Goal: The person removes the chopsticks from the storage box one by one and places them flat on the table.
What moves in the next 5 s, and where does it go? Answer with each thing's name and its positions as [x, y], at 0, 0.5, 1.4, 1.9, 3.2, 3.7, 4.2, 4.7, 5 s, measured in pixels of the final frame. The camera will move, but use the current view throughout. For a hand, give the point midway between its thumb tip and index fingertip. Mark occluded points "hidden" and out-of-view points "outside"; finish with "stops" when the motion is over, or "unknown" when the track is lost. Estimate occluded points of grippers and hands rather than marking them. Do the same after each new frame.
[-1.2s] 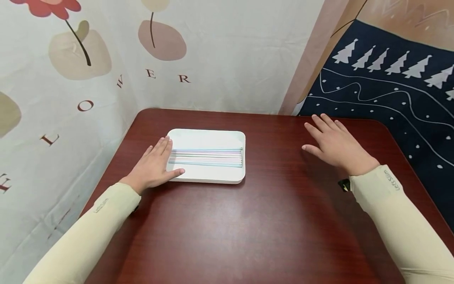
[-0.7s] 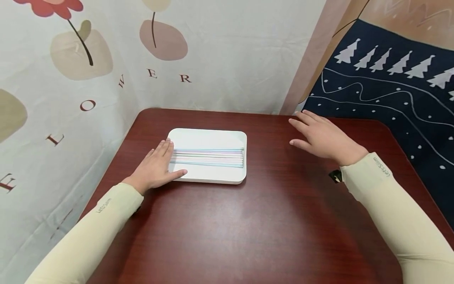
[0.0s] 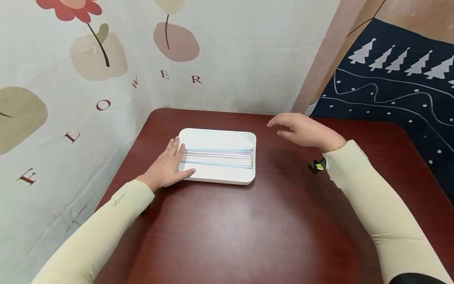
right hand: [268, 130] [251, 134] [223, 140] [218, 142] [215, 147] [214, 148] [214, 148] [214, 143] [215, 140]

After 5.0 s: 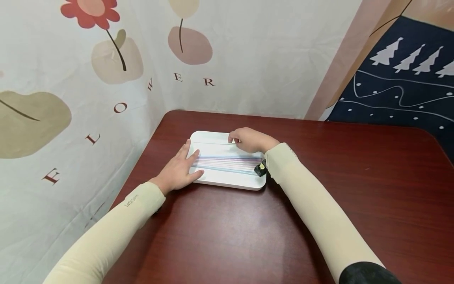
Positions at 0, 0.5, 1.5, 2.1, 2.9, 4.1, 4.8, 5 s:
pale green chopstick: [229, 144] [231, 138] [278, 144] [314, 155] [327, 160] stops
right hand: [226, 143] [230, 138] [279, 144] [315, 156] [326, 160] [318, 154] [274, 147] [261, 147]

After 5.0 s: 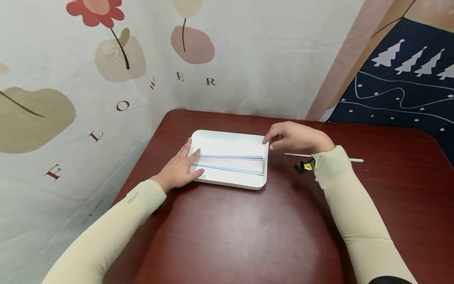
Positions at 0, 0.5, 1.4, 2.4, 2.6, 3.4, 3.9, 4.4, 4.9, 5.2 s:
light blue chopstick: [230, 156] [230, 156] [230, 156] [229, 155] [229, 155] [229, 155] [229, 151] [236, 149] [249, 145] [260, 143]
right hand: [262, 147] [240, 151] [225, 155] [225, 156] [226, 155] [227, 154] [228, 150] [237, 148] [252, 145] [262, 144]

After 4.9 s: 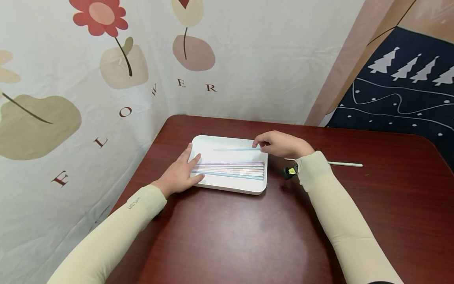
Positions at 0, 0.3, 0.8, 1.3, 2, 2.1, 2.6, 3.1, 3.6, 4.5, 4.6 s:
light blue chopstick: [249, 149] [259, 148] [280, 150] [304, 157] [323, 165] [324, 166] stops
right hand: [252, 149] [262, 148] [281, 151] [303, 158] [324, 166] [325, 167] [326, 169] [326, 170] [325, 170] [299, 155] [296, 154]

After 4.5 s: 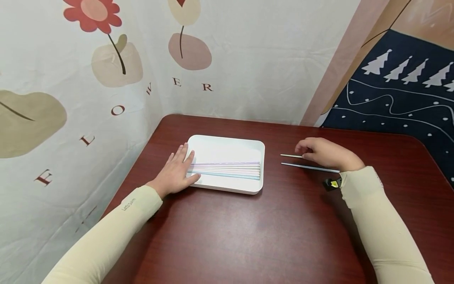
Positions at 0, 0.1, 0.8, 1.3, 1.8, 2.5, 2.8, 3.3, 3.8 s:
right hand: [295, 155] [292, 154] [260, 149] [245, 148] [232, 151] [223, 155] [223, 158] [224, 162] [223, 162]

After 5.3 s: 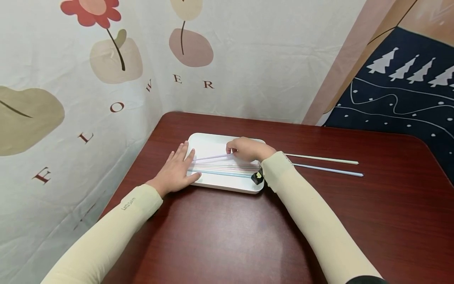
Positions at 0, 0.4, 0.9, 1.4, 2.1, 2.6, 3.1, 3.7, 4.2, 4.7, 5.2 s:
light purple chopstick: [228, 155] [228, 154] [233, 148] [252, 146] [287, 151] [308, 159] [320, 168] [324, 177] stops
right hand: [226, 153] [228, 152] [236, 146] [254, 145] [289, 153] [310, 162] [321, 170] [326, 178] [325, 182] [324, 182] [306, 167]

